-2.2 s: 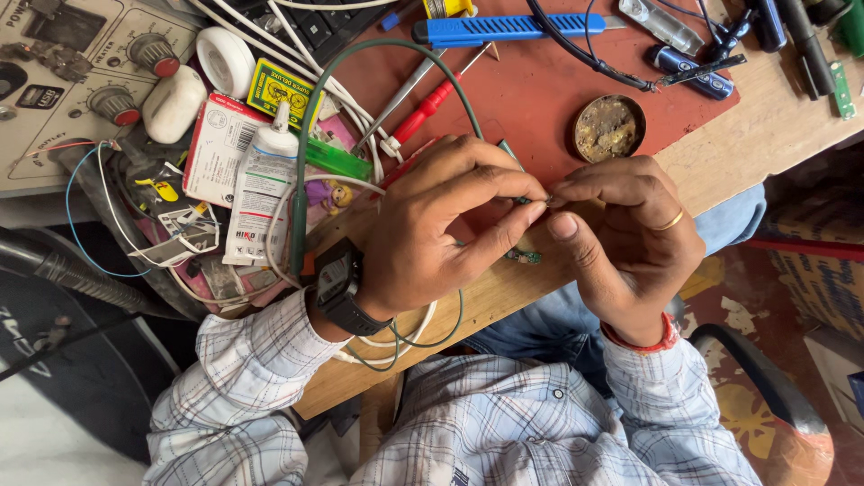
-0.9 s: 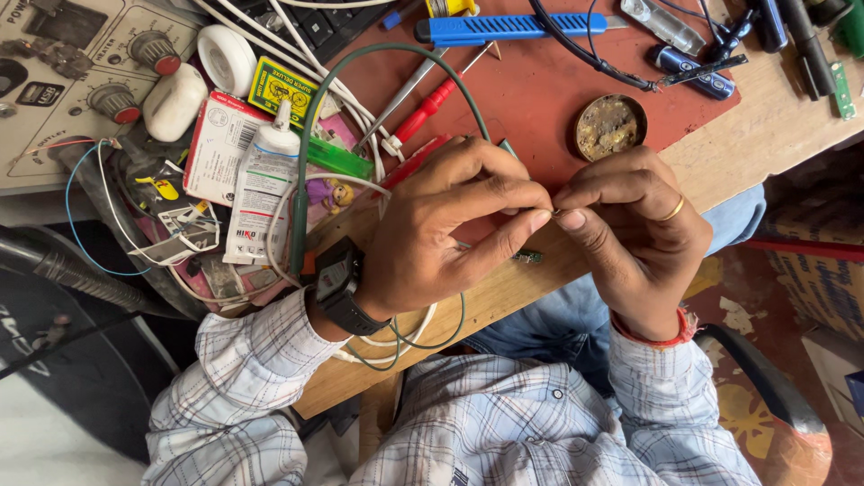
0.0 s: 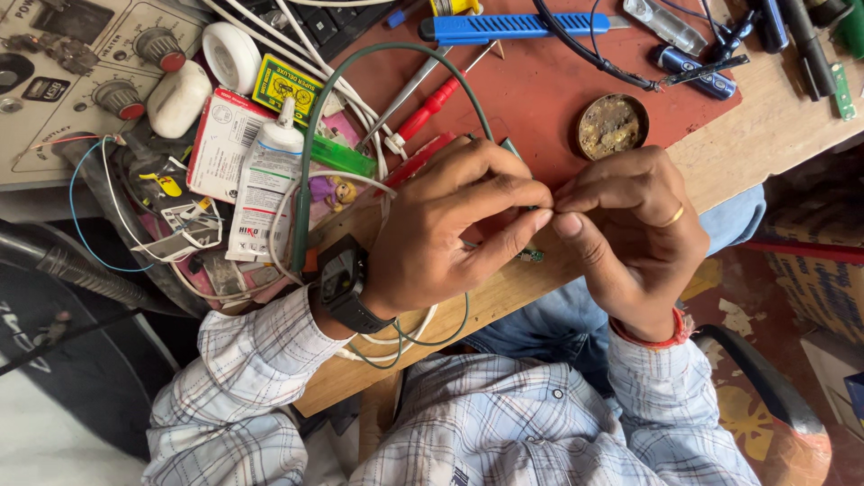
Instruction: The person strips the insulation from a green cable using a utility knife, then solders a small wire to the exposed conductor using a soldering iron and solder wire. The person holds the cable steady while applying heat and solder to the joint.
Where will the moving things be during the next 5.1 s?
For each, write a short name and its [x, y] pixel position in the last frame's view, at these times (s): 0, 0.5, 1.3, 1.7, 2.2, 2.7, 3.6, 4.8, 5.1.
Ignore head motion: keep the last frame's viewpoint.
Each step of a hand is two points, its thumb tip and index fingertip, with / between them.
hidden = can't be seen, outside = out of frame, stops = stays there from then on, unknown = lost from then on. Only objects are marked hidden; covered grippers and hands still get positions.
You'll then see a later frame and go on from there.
green neckband earphone cable: [394, 45] [396, 50] [394, 41] [395, 41] [396, 43] [391, 46] [395, 49] [355, 59] [365, 38]
yellow solder wire spool: [452, 5] [452, 5] [452, 5] [452, 5] [452, 5] [452, 5] [452, 5] outside [538, 91]
left hand: [539, 219]/[542, 202] [542, 218]/[541, 200] [540, 215]/[544, 194] [544, 211]/[546, 189] [542, 210]/[543, 191] [543, 214]/[544, 196] [543, 215]/[546, 199] [539, 227]/[540, 206] [525, 205]/[523, 186]
right hand: [557, 211]/[576, 207] [557, 207]/[574, 202] [567, 204]/[581, 201] [561, 210]/[590, 202] [554, 205]/[582, 206] [567, 205]/[587, 203] [567, 203]/[583, 197] outside [540, 109]/[510, 56]

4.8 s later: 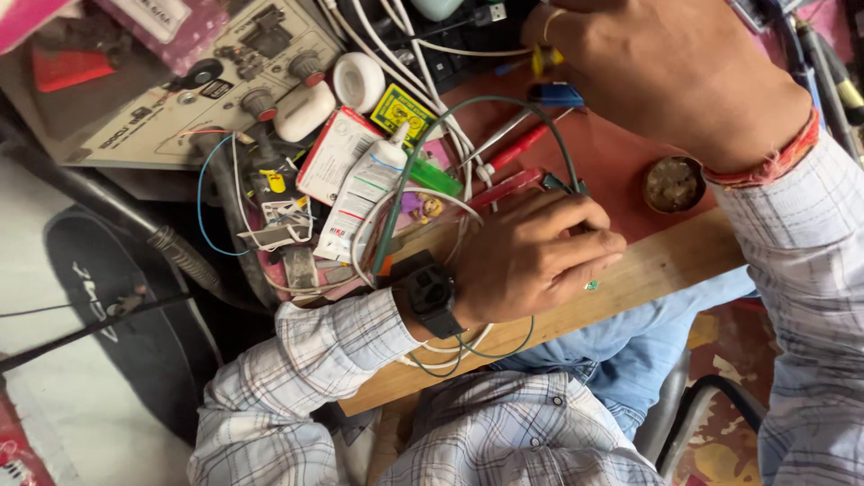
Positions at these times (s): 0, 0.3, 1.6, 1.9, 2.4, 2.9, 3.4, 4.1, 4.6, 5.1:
green neckband earphone cable: [473, 100] [483, 86] [478, 73] [475, 72] [486, 74] [472, 75] stops
yellow solder wire spool: [547, 61] [629, 149] [616, 136] stops
left hand: [610, 263]/[615, 245] [602, 243]/[604, 225] [606, 214]/[606, 199] [604, 217]/[606, 204] [605, 219]/[612, 194] [615, 249]/[630, 206] [660, 352]/[678, 317] [685, 357]/[699, 340] unknown
right hand: [567, 46]/[558, 42] [627, 163]/[615, 117] outside outside outside outside outside outside outside outside

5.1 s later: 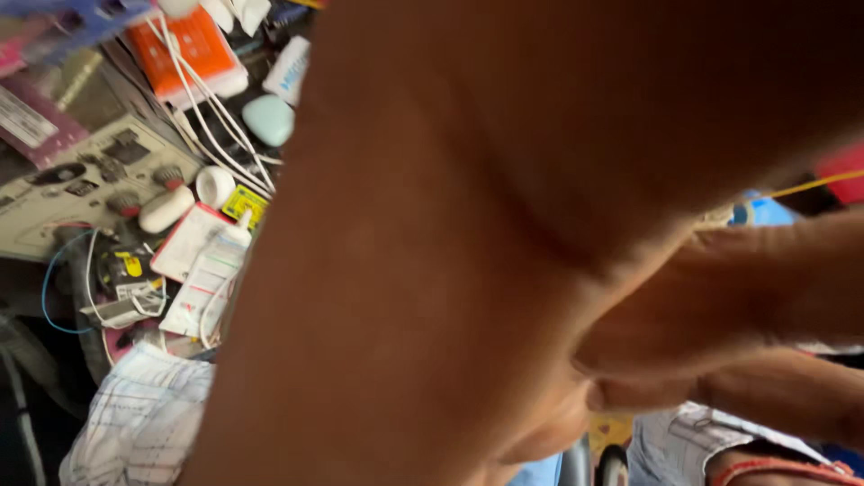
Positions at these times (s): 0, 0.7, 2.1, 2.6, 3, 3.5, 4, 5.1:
yellow solder wire spool: [419, 212] [419, 212] [419, 212] [419, 212] [409, 218] [414, 230] stops
soldering iron with yellow and orange handle: hidden hidden hidden hidden hidden [588, 269] [575, 274] [570, 278]
left hand: [733, 405]/[758, 337] [692, 363]/[725, 261] [391, 213]/[390, 192] [397, 220]/[394, 186] [404, 228]/[396, 203] [404, 247]/[402, 207] [406, 255]/[402, 211] [408, 260]/[408, 217]
right hand: [679, 302]/[676, 273] [720, 310]/[719, 279] unknown

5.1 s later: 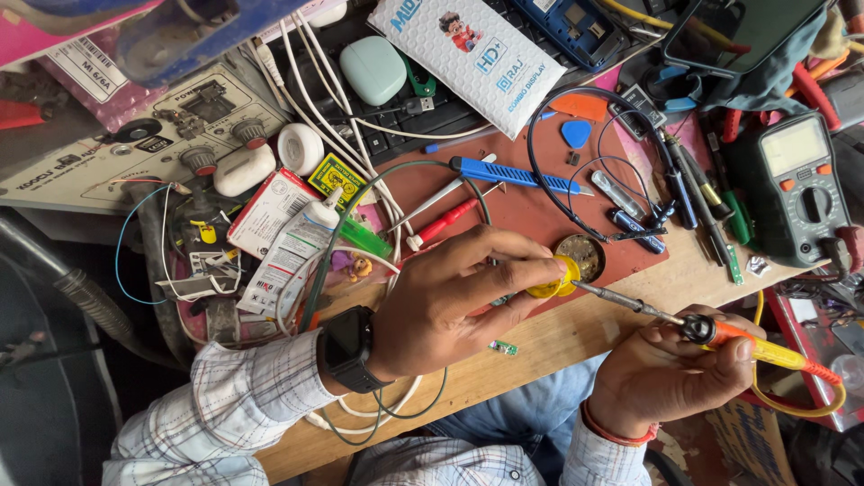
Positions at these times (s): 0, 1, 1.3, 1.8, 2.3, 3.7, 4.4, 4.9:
green neckband earphone cable: [419, 163] [419, 163] [419, 163] [419, 163] [420, 162] [415, 142] stops
yellow solder wire spool: [553, 277] [554, 276] [553, 274] [524, 253] [525, 241] stops
soldering iron with yellow and orange handle: [699, 328] [698, 328] [713, 330] [712, 331] [710, 334] [683, 318] [689, 327] [687, 331]
left hand: [535, 306]/[559, 266] [536, 303]/[563, 265] [540, 296]/[552, 253] [503, 268]/[503, 244] [479, 285]/[497, 275] [523, 285]/[532, 265] [524, 296]/[540, 283] [525, 300]/[541, 282]
right hand: [753, 352]/[714, 337] [754, 353]/[714, 336] [765, 355]/[715, 347] [761, 356]/[712, 347] [757, 359]/[710, 350] [736, 331]/[695, 328] [749, 335]/[699, 340] [753, 340]/[702, 340]

